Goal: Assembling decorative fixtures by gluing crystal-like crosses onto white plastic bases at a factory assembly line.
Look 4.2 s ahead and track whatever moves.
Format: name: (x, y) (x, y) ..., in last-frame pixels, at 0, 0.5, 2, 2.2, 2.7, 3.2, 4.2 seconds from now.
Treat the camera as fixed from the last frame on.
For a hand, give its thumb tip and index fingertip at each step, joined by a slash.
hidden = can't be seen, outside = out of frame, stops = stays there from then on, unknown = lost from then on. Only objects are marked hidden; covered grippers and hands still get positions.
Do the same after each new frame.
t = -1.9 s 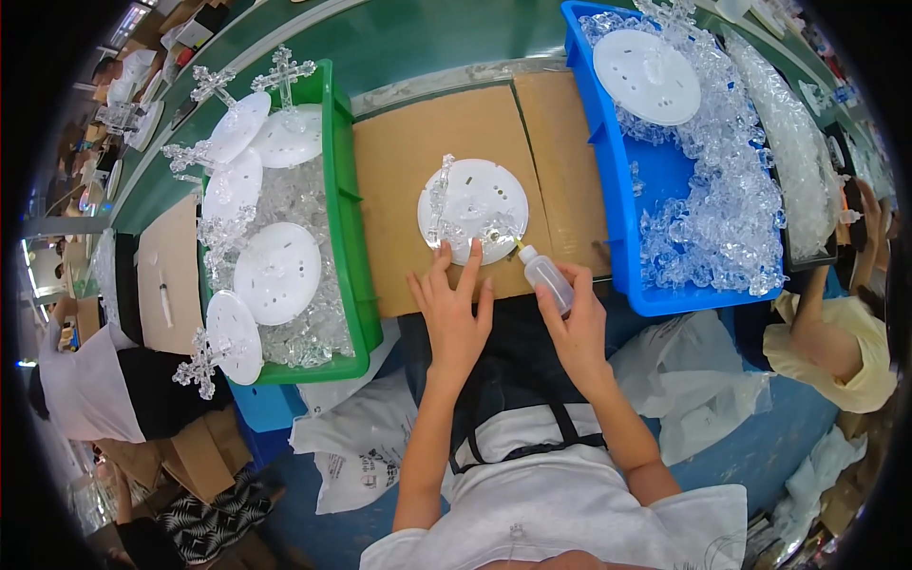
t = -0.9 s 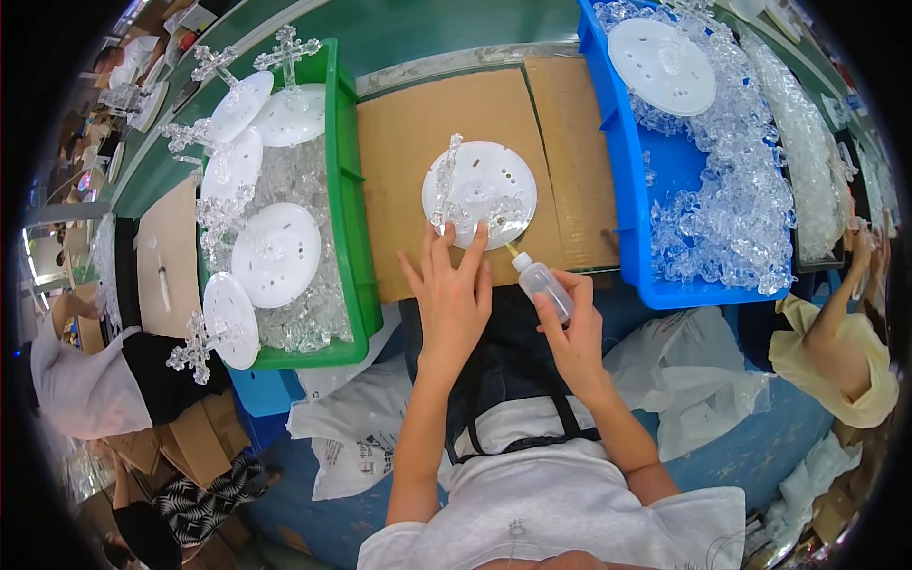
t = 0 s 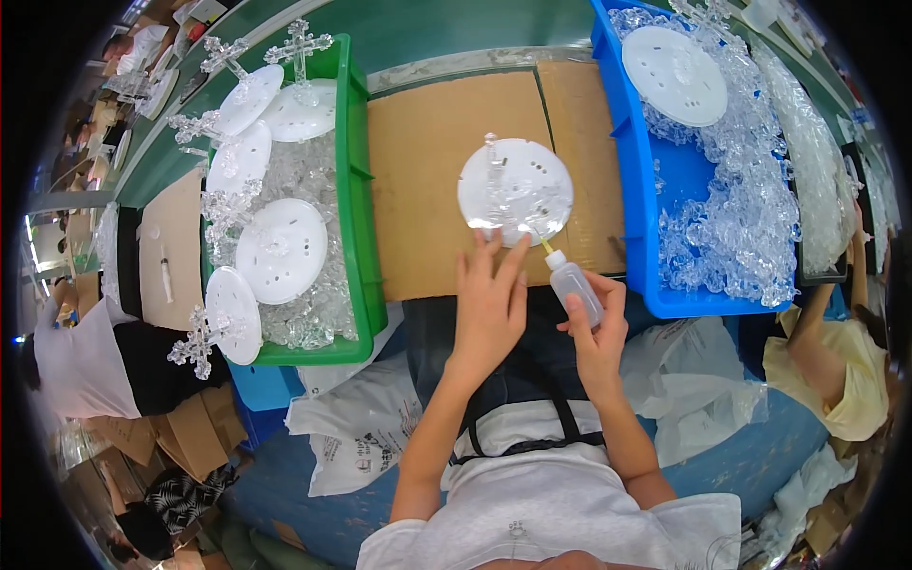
small glue bottle with yellow nozzle: (573, 289) (565, 283) (568, 299) (557, 305) (562, 302) (567, 302) (591, 217)
left hand: (520, 277)/(525, 239) (488, 237)/(489, 209) (512, 272)/(507, 243) (511, 273)/(507, 243) (504, 284)/(506, 246) (505, 282)/(506, 246) (490, 280)/(492, 248)
right hand: (572, 296)/(580, 276) (558, 292)/(571, 276) (568, 305)/(575, 292) (559, 310)/(565, 295) (563, 308)/(569, 295) (568, 306)/(573, 295) (591, 255)/(625, 218)

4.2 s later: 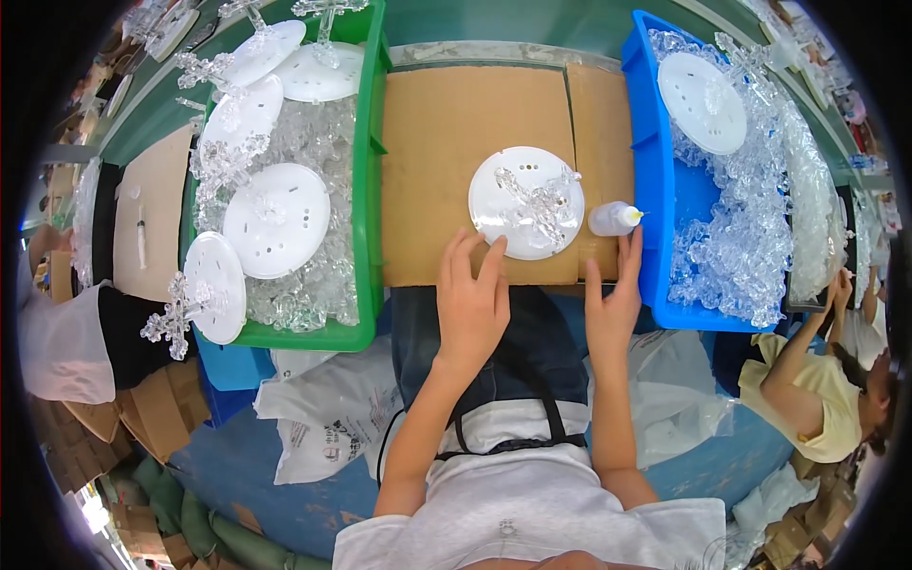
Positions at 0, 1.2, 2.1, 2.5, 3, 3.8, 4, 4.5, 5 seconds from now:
white round base with crystal cross: (526, 202) (503, 200) hidden hidden hidden hidden hidden hidden hidden
white round base with crystal cross: (321, 71) (321, 71) (285, 43) (496, 77) (498, 93) (498, 93) (498, 93) (549, 87) (550, 82)
white round base with crystal cross: (265, 53) (265, 53) (265, 53) (265, 53) outside (459, 244) (470, 242) (423, 172) (396, 200)
left hand: (495, 274)/(502, 241) (519, 318)/(527, 293) (499, 317)/(504, 291) (357, 299)/(334, 266) (390, 274)/(383, 237) (491, 283)/(489, 234) (482, 281)/(481, 236) (497, 220)/(463, 180) (489, 229)/(456, 193)
right hand: (597, 260)/(634, 228) (550, 184)/(553, 150) outside (515, 16)/(506, 2) (386, 5)/outside (546, 259)/(532, 252) (553, 94)/(546, 70) (573, 41)/(558, 25) (347, 91)/(358, 68)

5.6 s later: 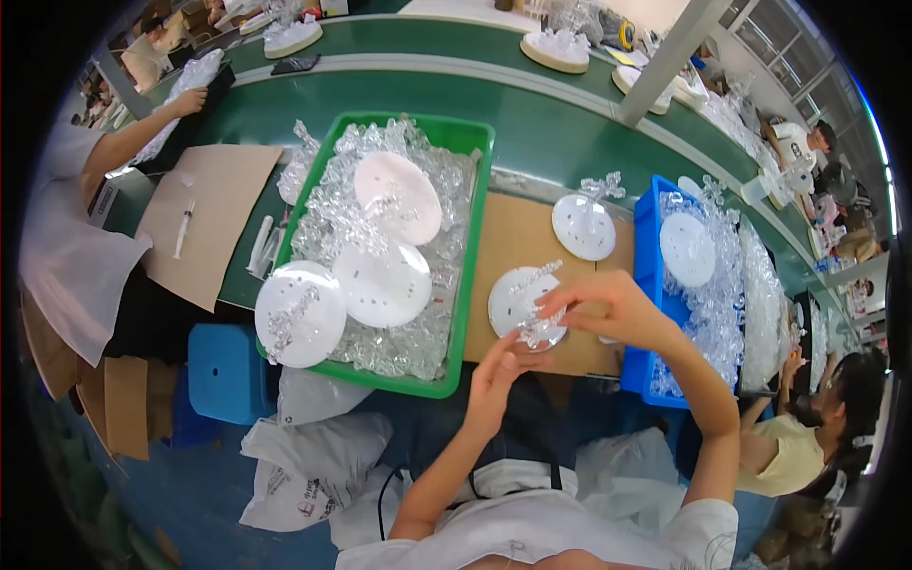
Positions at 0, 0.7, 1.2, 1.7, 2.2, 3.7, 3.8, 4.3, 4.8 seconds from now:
small clear crystal figurine: (539, 328) (563, 332) (538, 329) (530, 323) (544, 330) (547, 331) (548, 331) (534, 322) (524, 336)
left hand: (514, 358)/(527, 333) (517, 361)/(516, 337) (534, 383)/(534, 353) (534, 384)/(535, 358) (534, 383)/(536, 353) (530, 388)/(540, 353) (531, 389)/(541, 354) (528, 385)/(539, 356) (541, 379)/(541, 351)
right hand: (564, 326)/(545, 305) (582, 323)/(570, 329) (533, 335)/(543, 323) (524, 333)/(538, 327) (548, 323)/(551, 326) (558, 324)/(555, 328) (556, 324)/(557, 326) (524, 331)/(537, 325) (522, 332)/(539, 329)

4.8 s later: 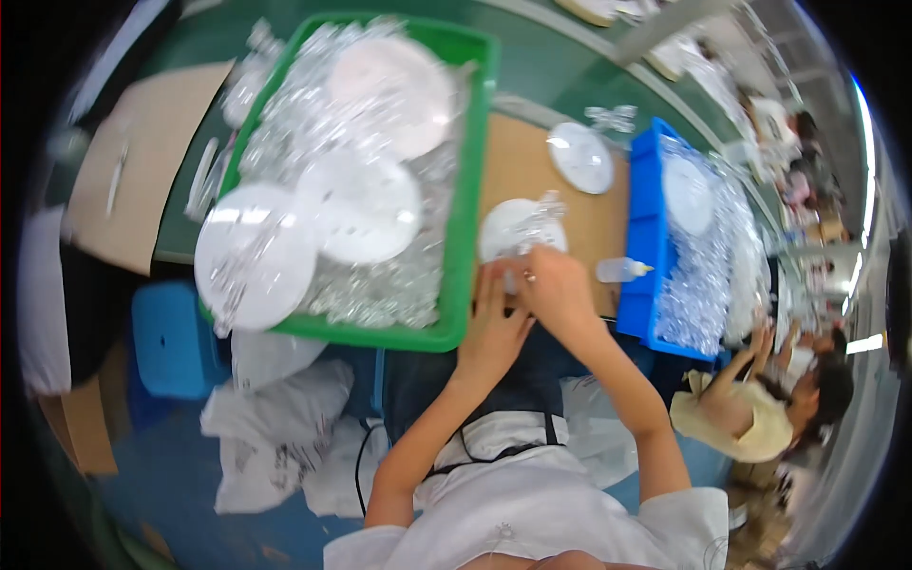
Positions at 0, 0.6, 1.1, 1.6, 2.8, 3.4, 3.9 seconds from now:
small glue bottle with yellow nozzle: (618, 269) (618, 269) (618, 269) (618, 269) (618, 269) (605, 261) (580, 323)
small clear crystal figurine: (516, 272) (499, 258) stops
small clear crystal figurine: hidden hidden (669, 271) (577, 331) (544, 264) stops
left hand: (530, 320)/(530, 288) (505, 322)/(504, 291) (504, 320)/(505, 290) (544, 351)/(553, 323) (500, 324)/(506, 294) (512, 307)/(526, 275) (508, 305)/(527, 273)
right hand: (514, 267)/(533, 264) (647, 300)/(639, 288) (675, 270)/(669, 263) (588, 306)/(581, 314) (536, 283)/(541, 267) (574, 268)/(610, 259) (552, 337)/(568, 312)

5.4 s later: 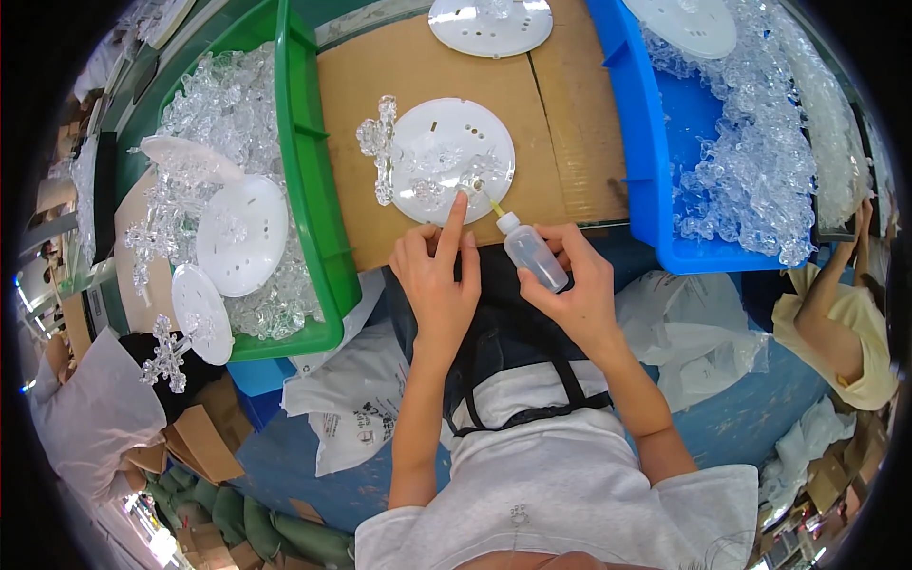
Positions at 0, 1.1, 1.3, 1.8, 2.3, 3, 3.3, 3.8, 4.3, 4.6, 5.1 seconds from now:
small glue bottle with yellow nozzle: (533, 254) (523, 268) (522, 269) (532, 267) (541, 275) (534, 280) (547, 280) (551, 275) (554, 274) (552, 276) (542, 282)
white round base with crystal cross: (450, 161) (450, 161) (450, 161) (454, 160) (479, 171) stops
small clear crystal figurine: (429, 187) (429, 187) (429, 187) (429, 187) (429, 187) (429, 187) (429, 187) (480, 209) stops
left hand: (468, 240)/(463, 195) (475, 210)/(455, 190) (473, 206)/(456, 187) (452, 241)/(435, 209) (510, 259)/(496, 223) (511, 268)/(506, 235) (475, 251)/(469, 230) (478, 228)/(465, 200) stops
right hand: (526, 273)/(539, 232) (515, 290)/(531, 249) (513, 289)/(529, 249) (526, 287)/(540, 248) (540, 288)/(556, 255) (537, 288)/(559, 260) (547, 290)/(562, 258) (544, 291)/(557, 255) (545, 290)/(555, 255) (545, 293)/(553, 260) (536, 300)/(546, 264)

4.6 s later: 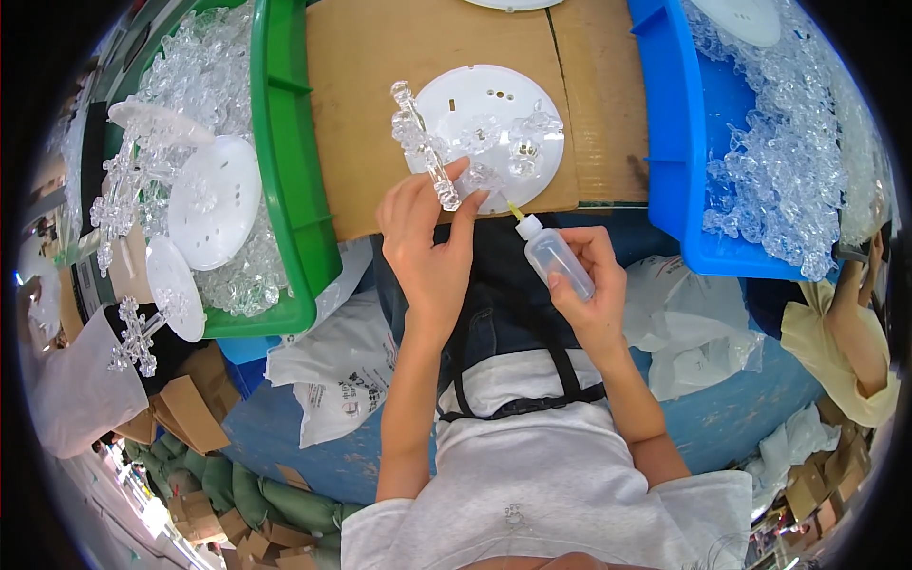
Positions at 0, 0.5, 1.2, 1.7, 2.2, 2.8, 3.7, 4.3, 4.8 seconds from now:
small glue bottle with yellow nozzle: (557, 259) (545, 266) (565, 272) (550, 276) (602, 208) (609, 143) stops
white round base with crystal cross: (514, 3) (514, 3) (514, 3) (514, 3) (514, 3) (514, 3) (514, 3) (467, 32) (400, 83)
white round base with crystal cross: (484, 140) (484, 140) (479, 141) (478, 142) (465, 147) (410, 154) outside hidden hidden
left hand: (478, 198)/(459, 167) (473, 196)/(457, 166) (467, 194)/(462, 162) (469, 194)/(462, 158) (470, 192)/(466, 156) (453, 205)/(441, 176) (444, 198)/(435, 165) (223, 559)/outside (491, 292)/(497, 259)
right hand: (546, 276)/(558, 240) (535, 282)/(549, 244) (556, 287)/(571, 246) (544, 289)/(557, 248) (580, 218)/(634, 179) (610, 250)/(648, 194) unknown

